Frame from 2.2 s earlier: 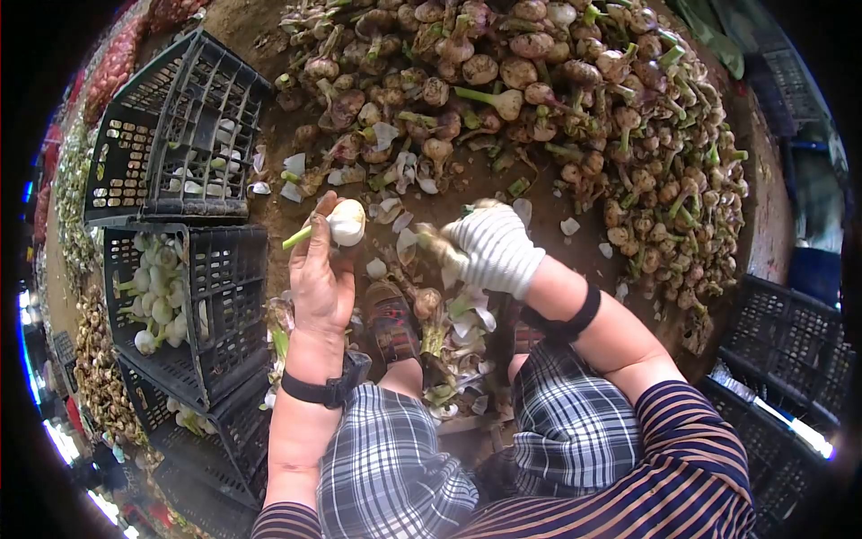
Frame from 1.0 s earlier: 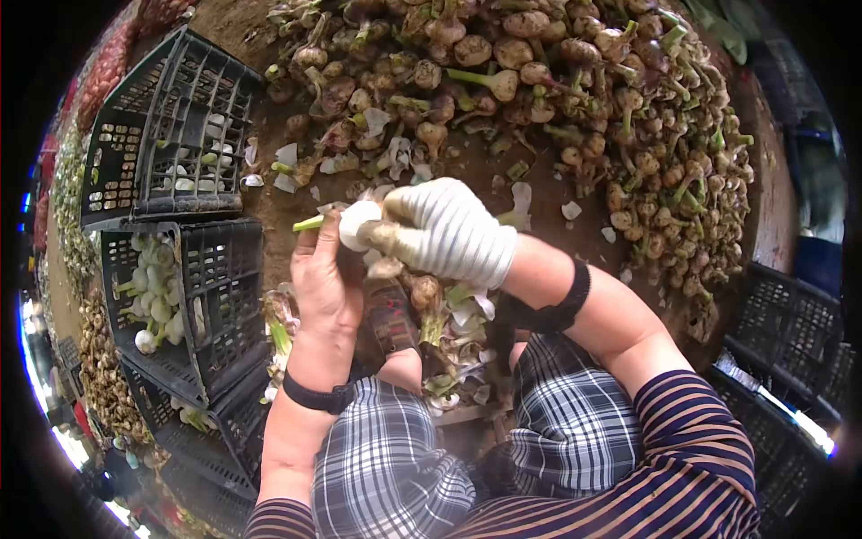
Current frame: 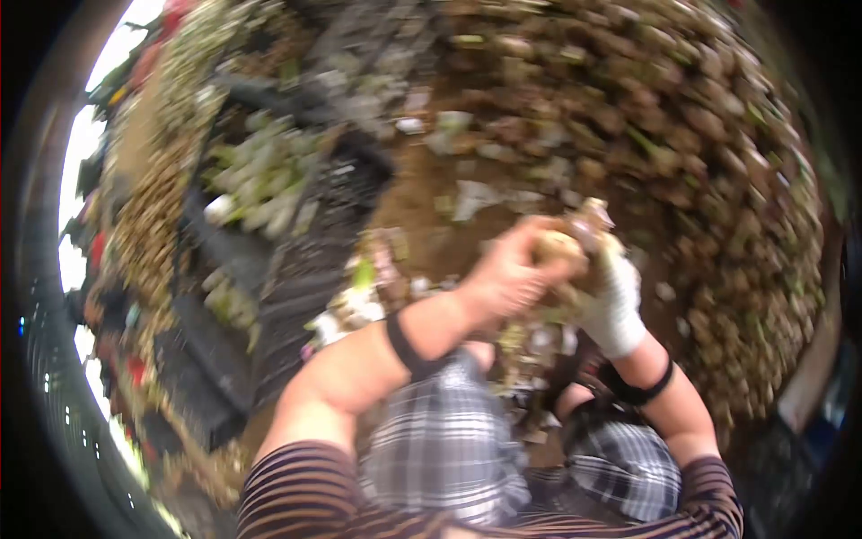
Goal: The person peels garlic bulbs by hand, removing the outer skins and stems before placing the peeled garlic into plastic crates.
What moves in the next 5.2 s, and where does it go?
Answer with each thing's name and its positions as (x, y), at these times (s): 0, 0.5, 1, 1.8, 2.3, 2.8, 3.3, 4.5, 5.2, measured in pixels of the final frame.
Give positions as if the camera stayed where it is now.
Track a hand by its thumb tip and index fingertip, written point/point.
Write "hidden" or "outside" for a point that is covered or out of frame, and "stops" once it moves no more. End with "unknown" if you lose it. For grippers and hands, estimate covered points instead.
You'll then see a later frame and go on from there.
brown-skinned garlic bulb with stem: (558, 251) (559, 247) (553, 252) (580, 204) (585, 199) (568, 228) (506, 190) hidden hidden
pale garlic bulb with long green stem: (666, 160) (666, 160) (666, 160) (666, 160) (666, 160) (666, 160) (666, 160) (629, 187) (558, 219)
left hand: (569, 265)/(564, 227) (568, 268)/(562, 217) (562, 277)/(558, 223) (587, 219)/(579, 178) (547, 173)/(580, 188) (559, 202)/(582, 191) (480, 165)/(513, 168) (539, 185)/(534, 160) (575, 246)/(564, 196)
right hand: (554, 277)/(567, 235) (572, 228)/(583, 181) (576, 259)/(563, 216) (603, 188)/(593, 173) (614, 192)/(611, 181) (644, 193)/(625, 174) (593, 272)/(569, 246) (635, 181)/(634, 169) (614, 206)/(627, 169)

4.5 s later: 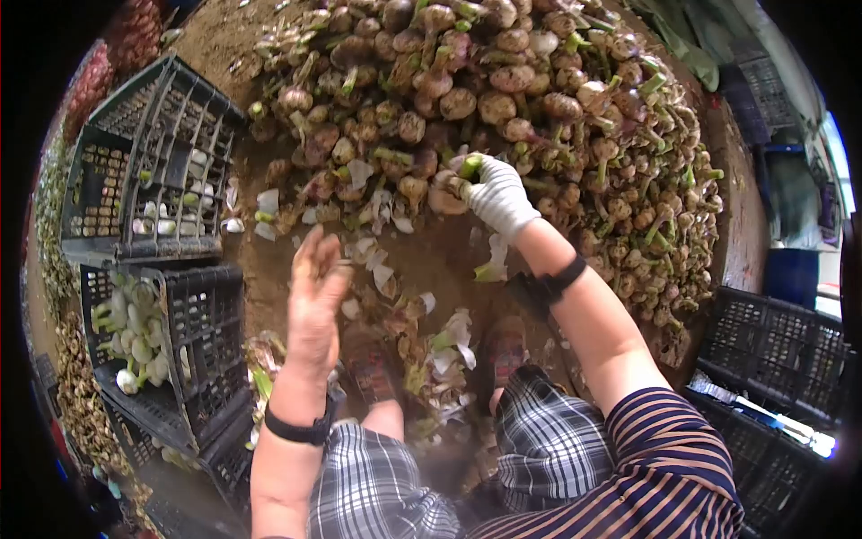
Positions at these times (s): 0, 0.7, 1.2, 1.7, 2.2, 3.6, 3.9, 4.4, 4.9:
pale garlic bulb with long green stem: (448, 193) (369, 288) (393, 285) (390, 287) (374, 281) (358, 276) (380, 295) (328, 281) (328, 295)
left hand: (335, 265)/(327, 234) (398, 305)/(364, 263) (394, 277)/(398, 271) (420, 303)/(385, 269) (369, 279)/(362, 268) (359, 293)/(345, 240) (364, 298)/(369, 273) (288, 263)/(308, 255) (297, 263)/(307, 265)
right hand: (450, 186)/(446, 172) (418, 246)/(407, 209) (423, 282)/(397, 246) (416, 291)/(381, 246) (392, 285)/(380, 241) (387, 288)/(391, 268) (396, 266)/(402, 265) (375, 309)/(387, 293) (409, 207)/(401, 196)

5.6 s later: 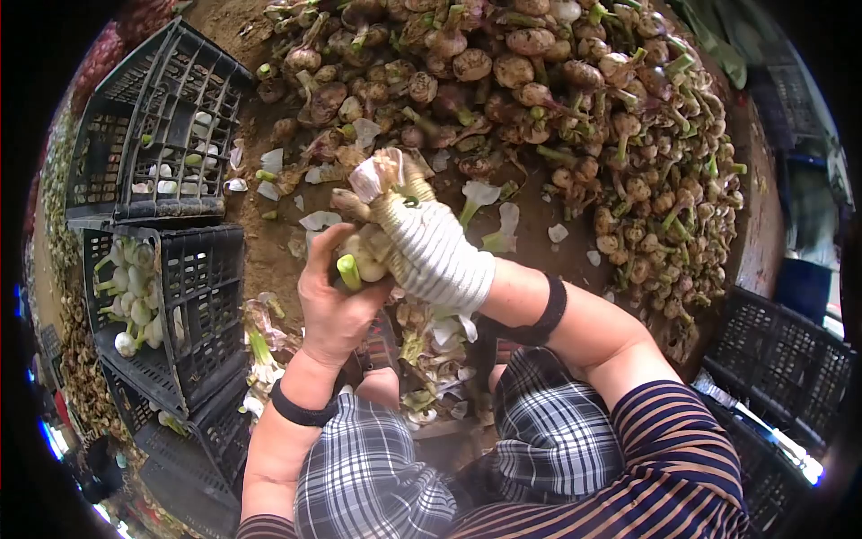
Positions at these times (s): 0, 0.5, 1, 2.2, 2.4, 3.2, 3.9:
pale garlic bulb with long green stem: (358, 283) (366, 288) (364, 283) (345, 310) (358, 297) (334, 294) (332, 283)
large garlic bulb with green stem: (369, 252) (375, 251) (344, 233) (373, 260) (378, 251) (335, 263) (335, 232)
left hand: (390, 276)/(357, 226) (397, 272)/(368, 226) (372, 248)/(339, 214) (361, 276)/(363, 227) (363, 263)/(365, 238) (312, 237)/(334, 235) (306, 238)/(323, 224)
right hand: (371, 218)/(356, 166) (406, 248)/(367, 205) (399, 199)/(395, 186) (411, 303)/(415, 312) (402, 302)/(392, 300) (359, 311)/(372, 289) (382, 159)/(375, 168)

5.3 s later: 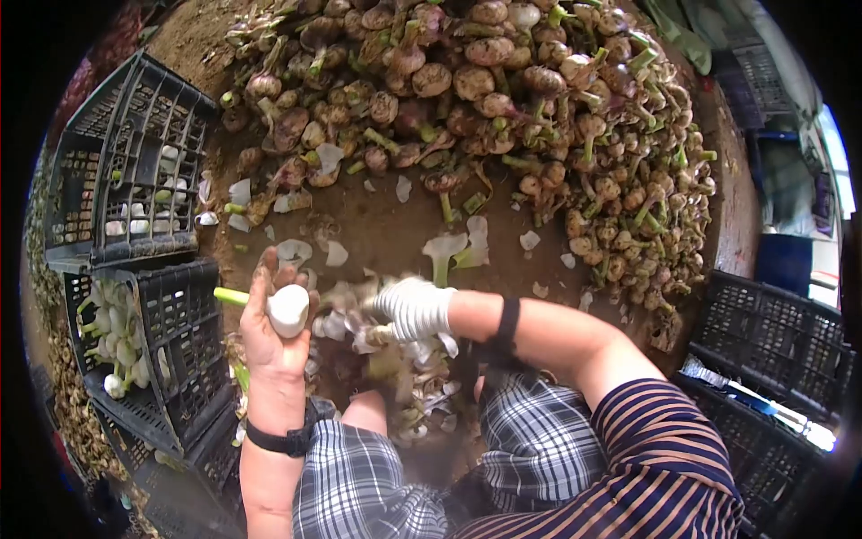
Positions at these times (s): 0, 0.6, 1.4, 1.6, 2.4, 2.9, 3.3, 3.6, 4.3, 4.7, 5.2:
pale garlic bulb with long green stem: (287, 309) (338, 330) (342, 336) (339, 334) (342, 335) (332, 325) (320, 328) (322, 338) (312, 330) (253, 359) (157, 500)
small purple-tinged garlic bulb with stem: hidden (321, 281) (328, 295) (337, 290) (330, 276) (343, 267) (325, 265) (328, 270) (309, 260) (254, 302) (143, 489)
left hand: (256, 272)/(271, 251) (355, 295)/(334, 265) (363, 307)/(330, 273) (368, 305)/(341, 274) (325, 287)/(334, 255) (332, 293)/(321, 276) (318, 296)/(309, 276) (329, 306)/(334, 289) (275, 284)/(297, 263) (208, 317)/(224, 294) (109, 507)/(119, 519)
right hand: (380, 305)/(373, 277) (381, 236)/(361, 181) (366, 290)/(326, 262) (366, 283)/(328, 252) (358, 240)/(354, 231) (360, 221)/(365, 212) (363, 247)/(355, 227) (351, 254)/(361, 239) (327, 234)/(317, 212) (345, 272)/(324, 266) (401, 183)/(389, 152)

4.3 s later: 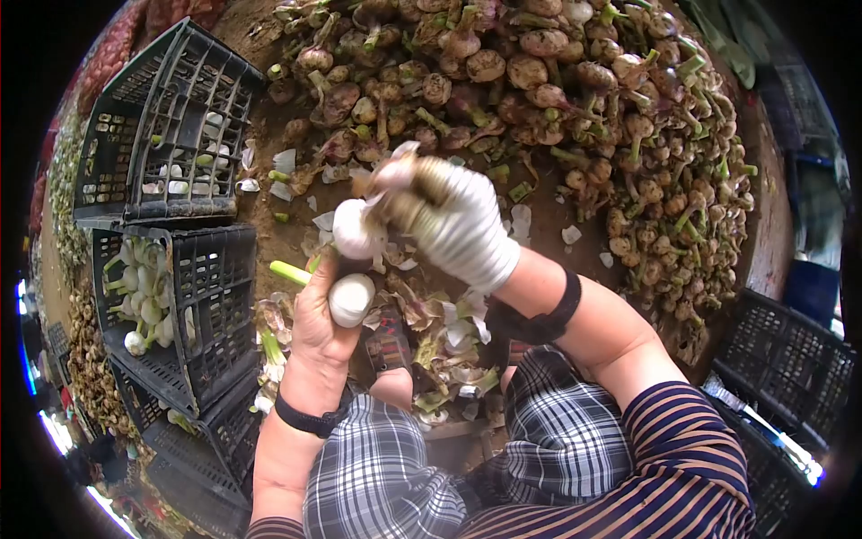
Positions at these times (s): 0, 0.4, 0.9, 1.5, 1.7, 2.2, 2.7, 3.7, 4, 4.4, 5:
pale garlic bulb with long green stem: (350, 299) (286, 323) (163, 458) hidden hidden hidden hidden hidden hidden hidden hidden
small purple-tinged garlic bulb with stem: (357, 228) (293, 267) (150, 446) hidden hidden hidden hidden hidden hidden hidden hidden
reddish-brown garlic bulb with long stem: hidden hidden hidden (371, 251) (375, 257) (381, 261) (366, 247) (384, 255) (368, 245) (381, 264) (391, 226)
left hand: (317, 250)/(342, 231) (243, 278)/(263, 256) (110, 461)/(119, 474) (401, 271)/(368, 219) (403, 278)/(377, 222) (407, 286)/(394, 231) (357, 232)/(371, 230) (380, 270)/(372, 216) (389, 269)/(359, 226) (367, 284)/(375, 234) (341, 240)/(367, 234)
right hand: (380, 201)/(372, 178) (389, 245)/(368, 238) (449, 164)/(439, 134) (456, 197)/(446, 143) (387, 229)/(359, 186) (407, 260)/(371, 233) (391, 225)/(374, 180) (431, 191)/(428, 176) (402, 252)/(403, 229) (401, 243)/(412, 226) (407, 248)/(409, 238)

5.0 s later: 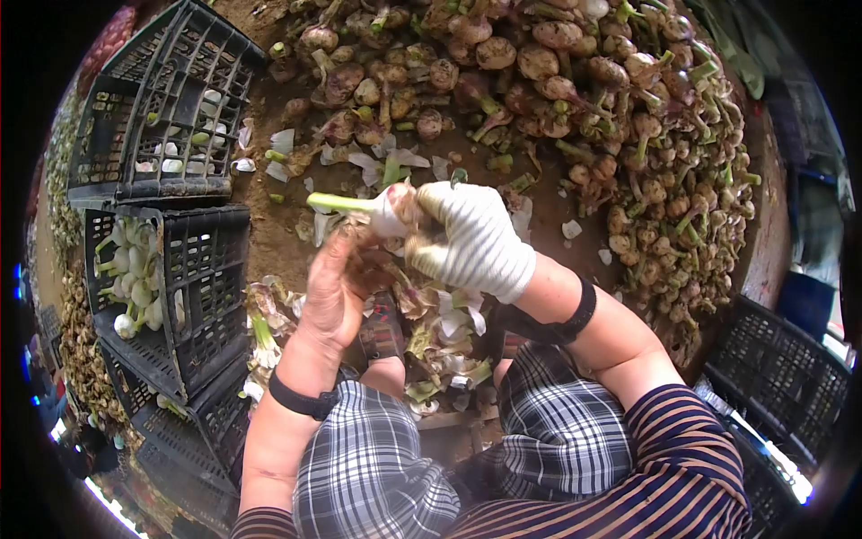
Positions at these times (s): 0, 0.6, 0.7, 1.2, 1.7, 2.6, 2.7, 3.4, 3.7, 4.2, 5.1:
reddish-brown garlic bulb with long stem: (393, 212) (397, 283) (395, 294) (392, 245) (387, 235) (371, 245) (361, 235) (380, 276) (386, 295) (392, 304) (375, 288)
dirty purple garlic bulb with short stem: (430, 124) (430, 124) (430, 124) (430, 124) (430, 124) (430, 124) (430, 124) (382, 204) (383, 242) (387, 240) (362, 236)
left hand: (340, 224)/(366, 219) (367, 245)/(399, 234) (370, 258)/(411, 239) (374, 231)/(386, 207) (363, 239)/(377, 207) (327, 240)/(354, 215) (309, 228)/(339, 202) (398, 248)/(365, 200) (412, 263)/(384, 216) (410, 269)/(398, 230) (392, 244)/(369, 216)
right hand: (409, 236)/(412, 224) (414, 297)/(413, 286) (431, 272)/(426, 287) (440, 215)/(419, 194) (416, 212)/(412, 186) (400, 193)/(401, 193) (398, 201)/(400, 193) (402, 182)/(398, 176) (459, 162)/(451, 110) (425, 244)/(401, 223) (381, 203)/(365, 195)

